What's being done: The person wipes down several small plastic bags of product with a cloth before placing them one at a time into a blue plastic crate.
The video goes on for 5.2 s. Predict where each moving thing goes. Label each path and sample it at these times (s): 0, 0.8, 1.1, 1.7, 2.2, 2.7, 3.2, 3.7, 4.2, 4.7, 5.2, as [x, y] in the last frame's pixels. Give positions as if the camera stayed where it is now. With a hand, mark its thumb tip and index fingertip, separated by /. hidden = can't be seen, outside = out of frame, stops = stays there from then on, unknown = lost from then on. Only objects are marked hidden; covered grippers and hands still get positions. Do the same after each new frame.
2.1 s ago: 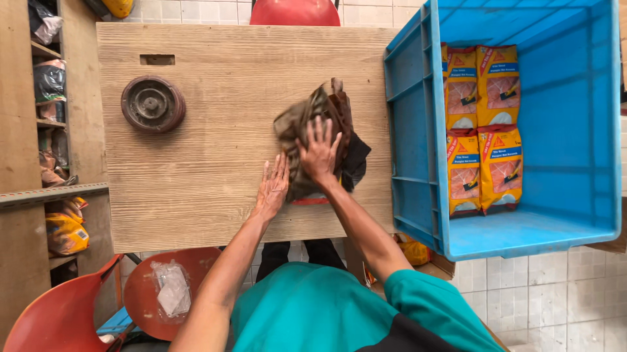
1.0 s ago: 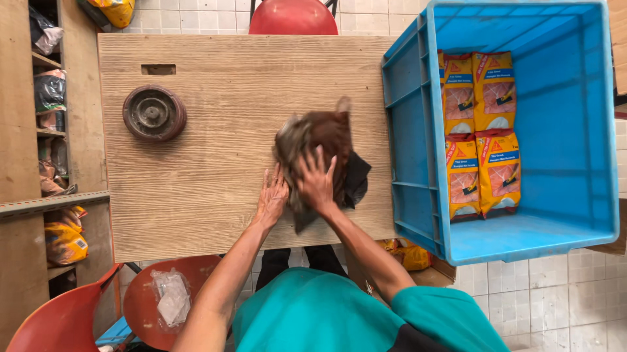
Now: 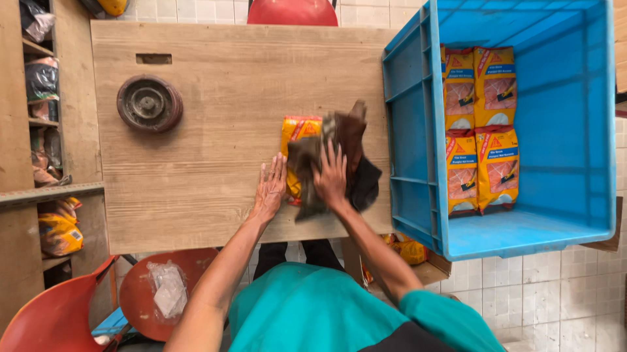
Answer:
dark brown cloth rag: [335, 164] [328, 143] [319, 169] [326, 177] [314, 196] [339, 180] [325, 193] [322, 204] [344, 194] [337, 177] [339, 186]
left hand: [295, 208]/[287, 161] [295, 210]/[289, 163] [282, 202]/[279, 160] [316, 145]/[310, 121] [316, 140]/[311, 117] [313, 153]/[309, 126] [292, 153]/[311, 130] [291, 154]/[311, 131] [323, 195]/[313, 146] [307, 173]/[312, 155] [309, 177]/[315, 148]
right hand: [310, 167]/[321, 146] [307, 139]/[318, 119] [296, 196]/[291, 181] [294, 197]/[296, 177] [334, 185]/[330, 165] [326, 184]/[331, 170] [299, 197]/[307, 193] [306, 214]/[297, 210] [339, 197]/[342, 178] [326, 175]/[317, 162] [344, 178]/[341, 160]

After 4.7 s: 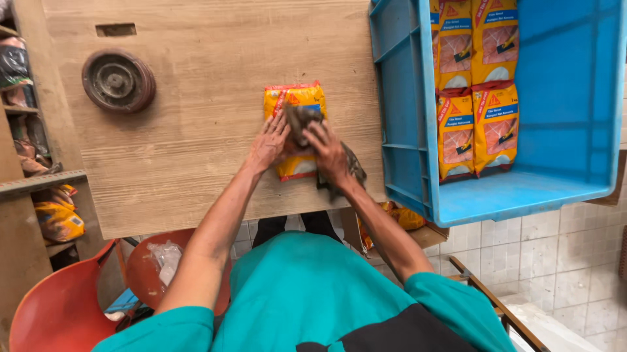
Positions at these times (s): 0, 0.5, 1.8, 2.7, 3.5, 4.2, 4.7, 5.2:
dark brown cloth rag: [321, 147] [324, 156] [331, 169] [360, 161] [360, 161] [319, 159] [288, 132] [290, 114]
yellow tile grout bag: [297, 132] [297, 132] [297, 132] [297, 130] [315, 115] [290, 136] stops
left hand: [292, 145]/[296, 125] [294, 148]/[299, 117] [291, 148]/[297, 117] [291, 149]/[281, 125] [301, 119]/[310, 124] [288, 148]/[272, 118] [283, 157]/[272, 127] [289, 159]/[271, 122]
right hand: [311, 145]/[300, 132] [331, 147]/[326, 129] [322, 170]/[319, 157] [324, 142]/[336, 129] [290, 158]/[306, 141] [320, 165]/[314, 146] [266, 128]/[248, 112] [274, 99]/[266, 86]

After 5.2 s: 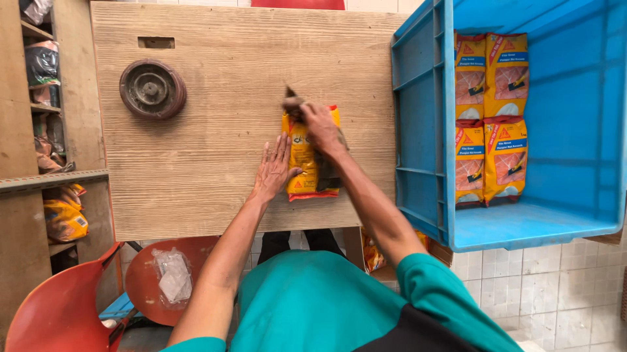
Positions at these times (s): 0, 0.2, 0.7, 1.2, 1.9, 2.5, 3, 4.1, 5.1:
dark brown cloth rag: [315, 132] [339, 135] [317, 137] [323, 171] [325, 187] [337, 147] [339, 146] [359, 208] [318, 161]
left hand: [308, 174]/[295, 138] [308, 174]/[294, 139] [307, 173]/[279, 138] [272, 173]/[278, 126] [309, 142]/[310, 119] [310, 151]/[309, 122] [310, 151]/[310, 121] [311, 150]/[312, 121] [296, 178]/[286, 154]
right hand: [300, 117]/[294, 105] [333, 115]/[330, 103] [285, 128]/[284, 113] [282, 170]/[277, 162] [306, 176]/[305, 164] [332, 119]/[336, 97] [333, 120]/[334, 99] [334, 208]/[324, 201] [294, 137]/[286, 121]

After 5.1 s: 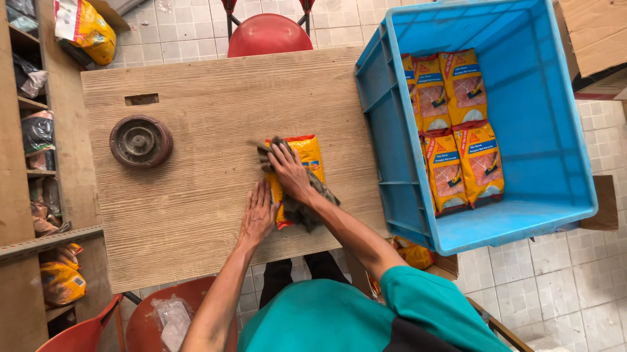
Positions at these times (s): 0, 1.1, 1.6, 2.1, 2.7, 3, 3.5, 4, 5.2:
dark brown cloth rag: [299, 186] [355, 201] [360, 190] stops
yellow tile grout bag: [296, 181] [296, 181] [296, 178] [295, 179] [300, 179] [310, 157] [291, 183] [292, 184] [294, 178]
left hand: [283, 205]/[271, 184] [285, 194]/[275, 176] [279, 176]/[269, 169] [279, 159]/[273, 156] [281, 171]/[282, 173] [304, 170]/[310, 171] [271, 176]/[272, 178] [279, 160]/[275, 170] [281, 189]/[282, 191]
right hand: [276, 167]/[266, 154] [357, 185]/[351, 168] [306, 177]/[317, 172] [302, 161]/[307, 154] [301, 190]/[306, 190] [304, 198]/[310, 180] [299, 198]/[315, 176] [299, 159]/[304, 159] [305, 201]/[311, 199]

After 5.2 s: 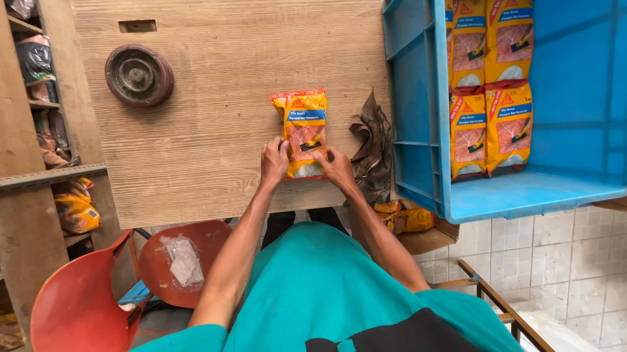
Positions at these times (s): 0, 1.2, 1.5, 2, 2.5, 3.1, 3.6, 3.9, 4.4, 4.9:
dark brown cloth rag: [371, 149] [371, 149] [371, 149] [371, 149] [371, 149] [371, 149] [371, 149] [371, 149] [310, 148] [303, 125]
left hand: [288, 145]/[289, 146] [295, 154]/[290, 156] [295, 153]/[288, 156] [297, 151]/[286, 150] [287, 105]/[284, 111] [277, 99]/[276, 105] [299, 116]/[295, 95] [287, 128]/[279, 107] [301, 154]/[294, 151] [296, 148]/[279, 135]
right hand: [313, 159]/[319, 158] [316, 160]/[324, 158] [314, 157]/[323, 158] [311, 162]/[321, 157] [305, 110]/[314, 118] [315, 105]/[319, 115] [297, 111]/[302, 92] [343, 130]/[367, 115] [295, 155]/[286, 138] [286, 126]/[277, 114]

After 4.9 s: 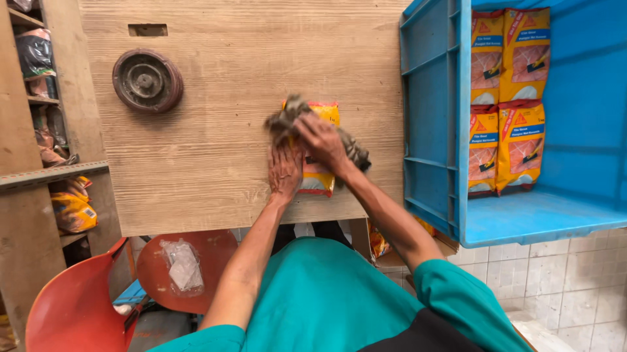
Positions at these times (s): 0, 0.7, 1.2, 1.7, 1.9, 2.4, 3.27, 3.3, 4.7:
dark brown cloth rag: [313, 134] [314, 151] [311, 171] [334, 124] [315, 158] [318, 160] [373, 164] stops
left hand: [306, 157]/[289, 144] [279, 153]/[280, 139] [274, 143]/[277, 136] [272, 146]/[271, 128] [262, 128]/[271, 127] [268, 138]/[273, 120] [287, 152]/[287, 154] [288, 152]/[287, 156] [292, 117]/[292, 124]
right hand: [297, 135]/[289, 123] [293, 160]/[284, 148] [287, 174]/[283, 161] [317, 115]/[315, 97] [284, 169]/[277, 160] [286, 160]/[284, 153] [355, 162]/[356, 153] [349, 161]/[350, 153] [323, 125]/[325, 124]

